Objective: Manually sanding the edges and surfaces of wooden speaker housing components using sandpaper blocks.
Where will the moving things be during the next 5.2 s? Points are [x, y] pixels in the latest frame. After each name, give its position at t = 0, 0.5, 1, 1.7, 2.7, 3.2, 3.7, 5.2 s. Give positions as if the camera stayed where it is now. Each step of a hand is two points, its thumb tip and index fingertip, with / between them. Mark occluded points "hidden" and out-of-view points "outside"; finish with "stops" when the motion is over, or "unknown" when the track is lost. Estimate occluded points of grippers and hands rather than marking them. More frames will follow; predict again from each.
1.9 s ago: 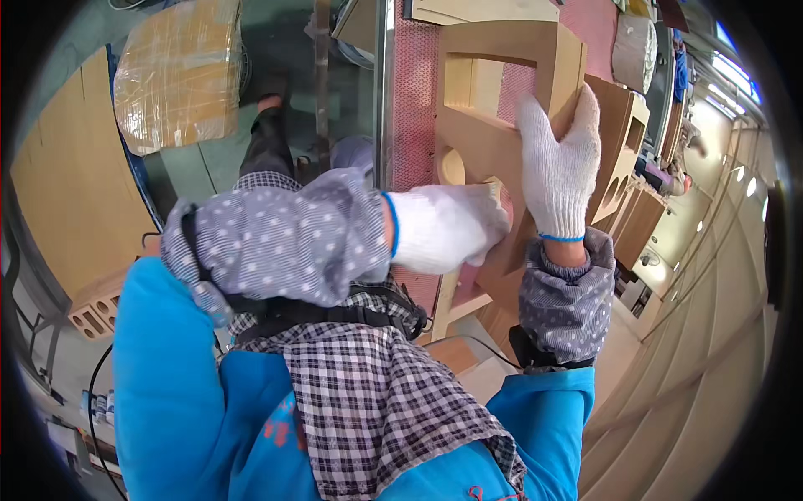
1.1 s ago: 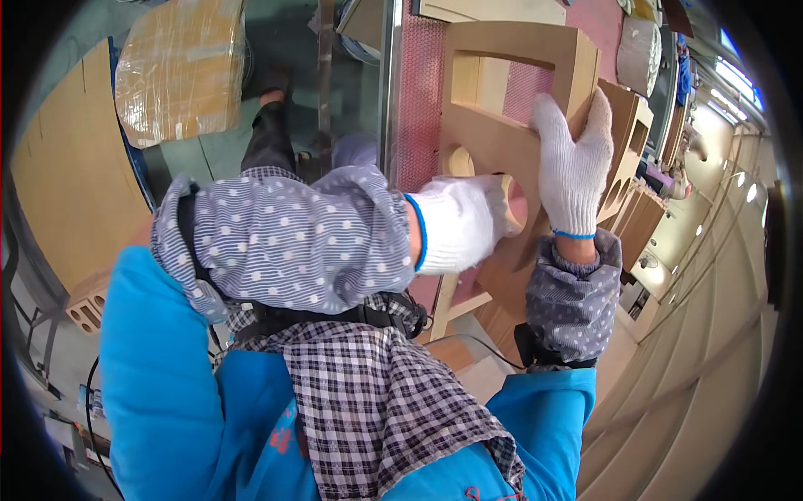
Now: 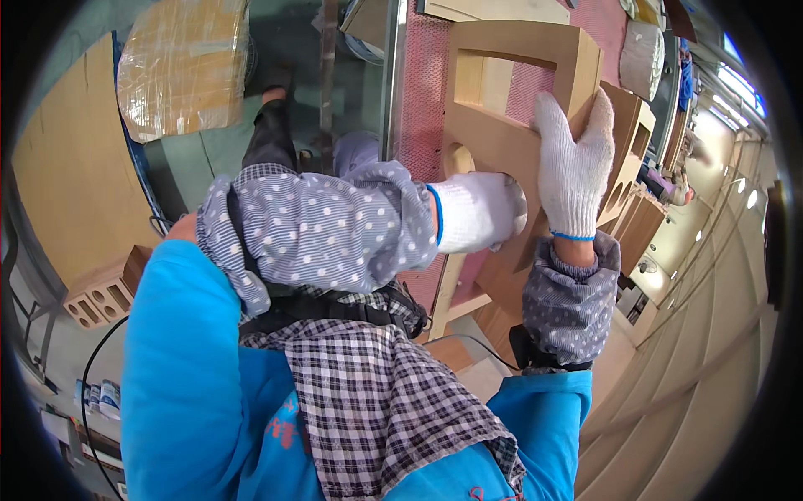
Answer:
worn brown sandpaper sheet: hidden [512, 225] [508, 207] hidden [507, 206] [509, 209] [511, 224] hidden
left hand: [490, 235]/[491, 225] [488, 245]/[491, 239] [505, 233]/[522, 229] [480, 230]/[486, 220] [472, 238]/[477, 236] [487, 244]/[490, 249] [486, 239]/[496, 230] [479, 233]/[486, 231]

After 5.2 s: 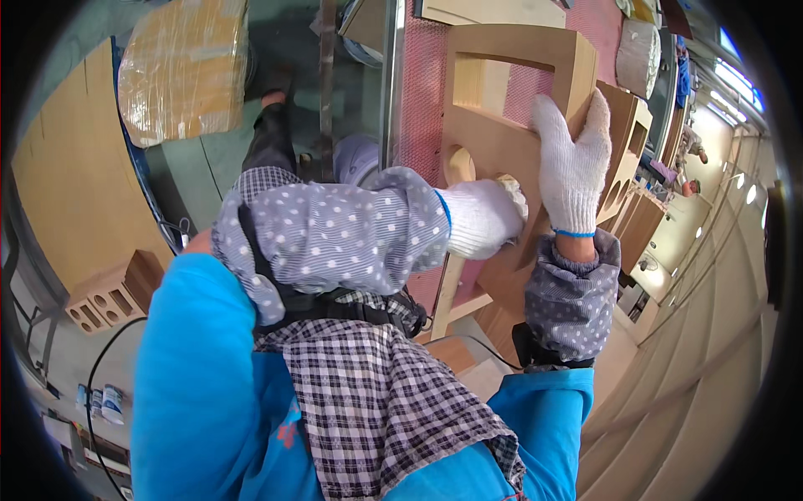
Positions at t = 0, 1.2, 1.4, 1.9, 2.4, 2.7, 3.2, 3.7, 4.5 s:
left hand: [480, 236]/[486, 234] [478, 241]/[487, 234] [483, 233]/[490, 227] [482, 224]/[487, 219] [475, 240]/[483, 240] [478, 239]/[481, 238] [506, 238]/[512, 244] [484, 234]/[510, 223] [476, 233]/[479, 231]

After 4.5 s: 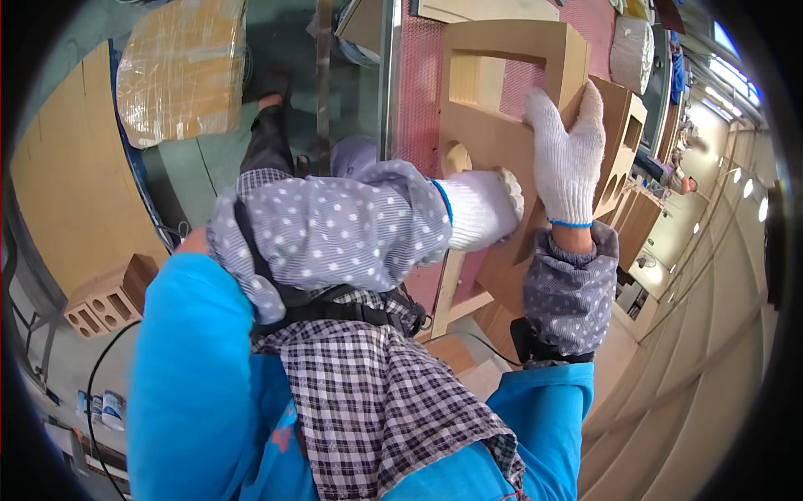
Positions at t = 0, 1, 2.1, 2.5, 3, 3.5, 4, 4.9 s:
wooden speaker panel with two round holes and a rectangular cutout: [504, 150] [504, 151] [506, 151] [503, 156] [524, 78] [516, 112] [540, 147] [516, 162]
worn brown sandpaper sheet: hidden [506, 203] [507, 195] [459, 177] [612, 33] [577, 92] [575, 90] [537, 86]
left hand: [474, 231]/[477, 228] [515, 202]/[520, 204] [498, 223]/[506, 220] [451, 229]/[478, 218] [581, 72]/[594, 46] [556, 111]/[576, 102] [561, 89]/[555, 82] [509, 112]/[544, 99]
right hand: [533, 94]/[561, 80] [537, 96]/[564, 83] [536, 95]/[565, 79] [523, 98]/[561, 83] [508, 89]/[546, 75] [517, 106]/[521, 104] [578, 115]/[580, 106] [417, 204]/[421, 223]

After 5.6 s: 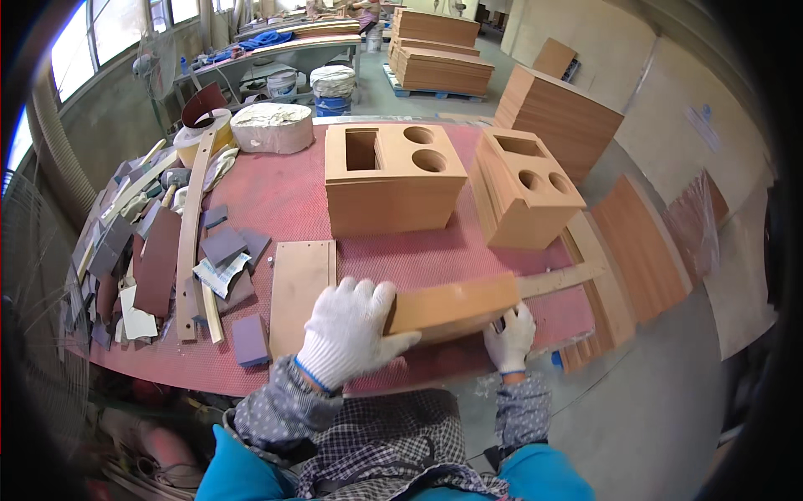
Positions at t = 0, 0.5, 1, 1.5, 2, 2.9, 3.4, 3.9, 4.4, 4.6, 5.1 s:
wooden speaker panel with two round holes and a rectangular cutout: [433, 313] [424, 310] [418, 311] [412, 311] [421, 314] [412, 303] [419, 306] stops
worn brown sandpaper sheet: [390, 313] [381, 291] [372, 296] [366, 289] [374, 296] [375, 279] [386, 277] [386, 276] [386, 281] stops
folded purplish-brown sandpaper: [498, 324] [494, 304] [483, 312] [486, 290] [488, 289] [492, 287] [499, 299] [491, 320] [468, 351] [446, 347] [445, 339]
left hand: [409, 339]/[386, 298] [404, 317]/[377, 276] [394, 322]/[371, 279] [392, 317]/[368, 274] [396, 323]/[370, 280] [392, 306]/[369, 267] [405, 303]/[376, 265] [404, 305]/[378, 264] [404, 306]/[380, 264] [408, 307]/[379, 267] [406, 311]/[379, 272]
right hand: [487, 322]/[499, 301] [485, 309]/[494, 293] [478, 313]/[483, 296] [483, 301]/[485, 282] [484, 294]/[468, 296] [491, 296]/[476, 288] [488, 303]/[489, 290] [471, 331]/[493, 312] [463, 363]/[475, 345] [443, 355]/[456, 334] [439, 346]/[449, 320]

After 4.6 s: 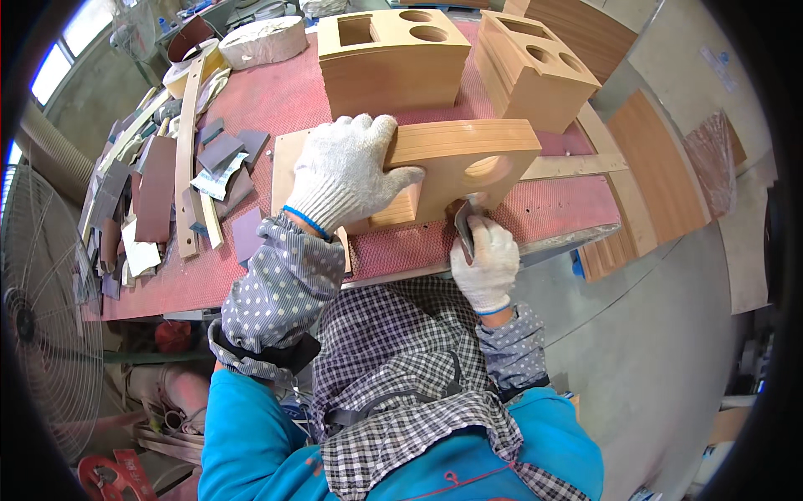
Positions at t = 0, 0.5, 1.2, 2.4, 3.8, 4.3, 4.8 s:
worn brown sandpaper sheet: [390, 148] [391, 151] [381, 154] [377, 154] [390, 160] [397, 155] [368, 152]
folded purplish-brown sandpaper: [464, 232] [462, 224] [453, 221] [462, 213] [453, 224] [458, 223] [428, 253]
left hand: [416, 174]/[381, 134] [414, 178]/[381, 138] [405, 183]/[381, 134] [397, 180]/[376, 133] [408, 189]/[381, 146] [416, 183]/[389, 138] [396, 178]/[373, 135]
right hand: [461, 242]/[474, 216] [457, 233]/[465, 201] [453, 227]/[455, 207] [452, 209]/[441, 205] [452, 240]/[451, 214] [452, 235]/[464, 225] [428, 275]/[432, 242]

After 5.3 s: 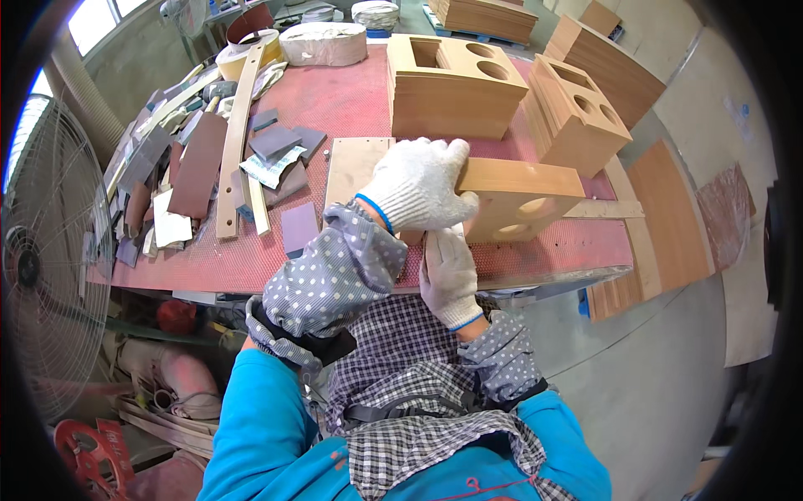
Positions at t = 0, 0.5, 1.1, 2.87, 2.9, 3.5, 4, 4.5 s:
left hand: [467, 197]/[449, 162] [480, 204]/[458, 164] stops
right hand: [423, 260]/[433, 228] [421, 252]/[424, 234] [416, 252]/[417, 242] [412, 267]/[418, 245] [414, 266]/[421, 242] [413, 259]/[417, 237] stops

